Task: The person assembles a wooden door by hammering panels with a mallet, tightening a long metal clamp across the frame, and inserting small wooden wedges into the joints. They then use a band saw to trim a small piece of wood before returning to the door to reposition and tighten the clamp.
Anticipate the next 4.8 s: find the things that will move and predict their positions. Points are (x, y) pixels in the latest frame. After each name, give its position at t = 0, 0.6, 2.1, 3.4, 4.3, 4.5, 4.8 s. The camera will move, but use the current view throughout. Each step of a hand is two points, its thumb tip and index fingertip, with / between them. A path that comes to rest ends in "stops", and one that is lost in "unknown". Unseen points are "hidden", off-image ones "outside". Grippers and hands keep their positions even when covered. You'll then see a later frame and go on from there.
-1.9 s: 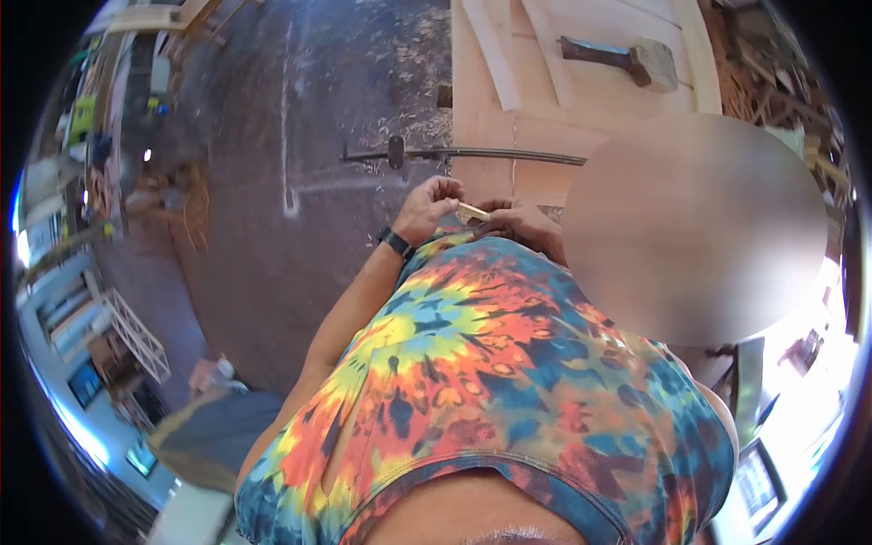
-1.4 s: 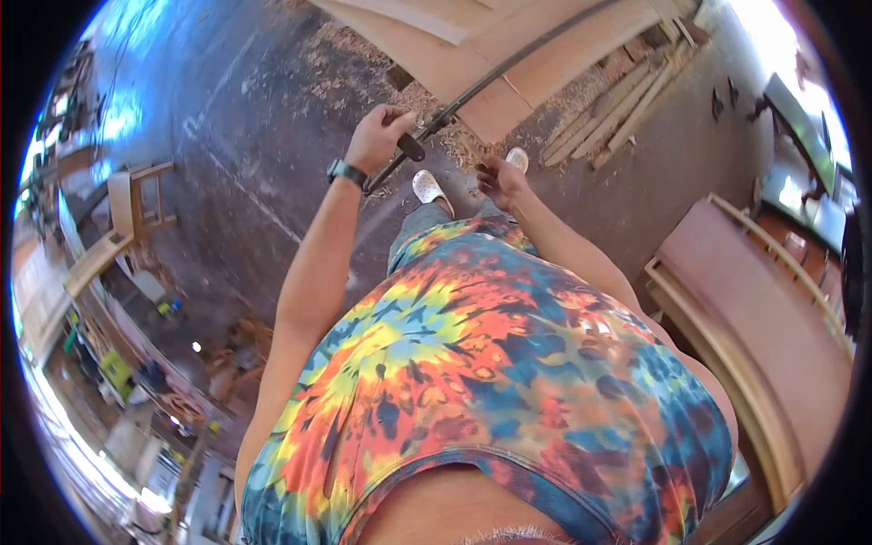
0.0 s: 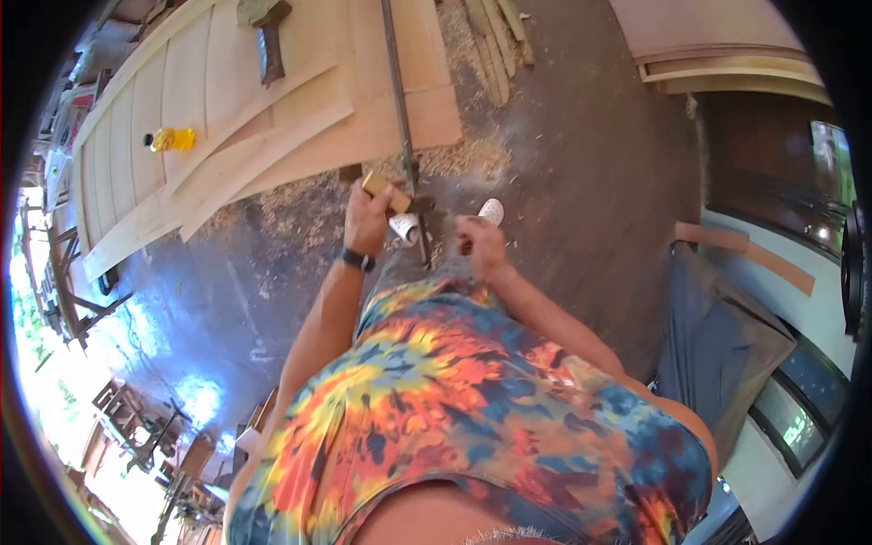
small wooden block: (386, 192) hidden hidden (411, 124) (422, 114) stops
long metal bar clamp: (405, 125) (409, 96) (432, 79) (432, 88) (431, 84) stops
left hand: (389, 185)/(387, 176) (414, 119)/(411, 127) (444, 107)/(420, 115) (401, 123)/(399, 120) (413, 118)/(416, 110) (417, 113)/(421, 110) (418, 112)/(418, 108)
right hand: (462, 220)/(459, 219) (469, 214)/(459, 211) (493, 236)/(499, 207) (419, 104)/(444, 105) (427, 115)/(453, 116) (427, 115)/(452, 116) (420, 115)/(450, 113)

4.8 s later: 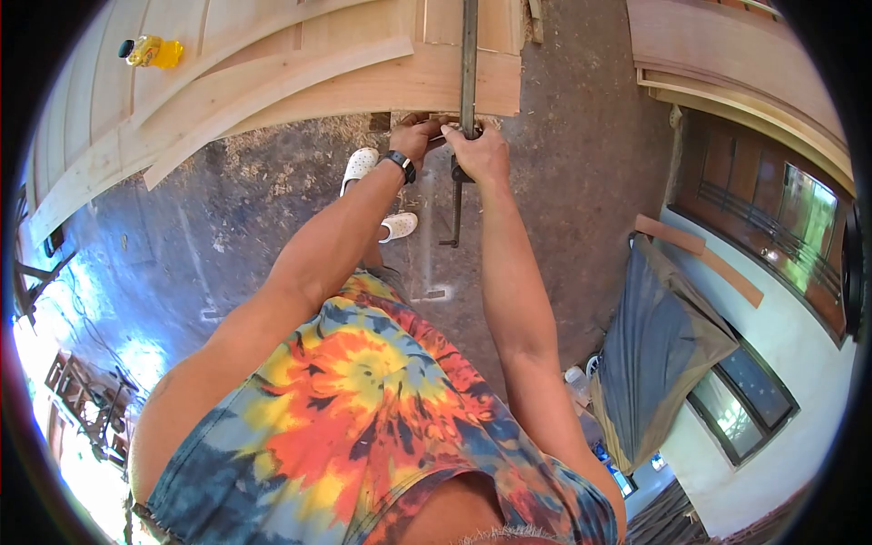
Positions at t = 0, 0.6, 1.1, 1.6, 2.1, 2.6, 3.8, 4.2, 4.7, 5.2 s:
long metal bar clamp: (469, 98) (466, 102) (463, 109) (459, 106) (471, 109) (457, 96) (479, 74) (465, 73) (459, 80) (469, 90)
left hand: (440, 119)/(439, 113) (448, 118)/(447, 107) (446, 116)/(443, 104) (444, 117)/(442, 105) (442, 119)/(441, 105) (438, 116)/(441, 108) (422, 108)/(431, 106) (441, 112)/(441, 104) stops
right hand: (450, 133)/(476, 132) (462, 254)/(466, 244) (428, 238)/(420, 225) (428, 233)/(427, 226) (471, 275)/(465, 245) (412, 258)/(409, 244) (421, 269)/(409, 245) (480, 245)/(477, 221) (412, 247)/(409, 226) (482, 250)/(478, 233)

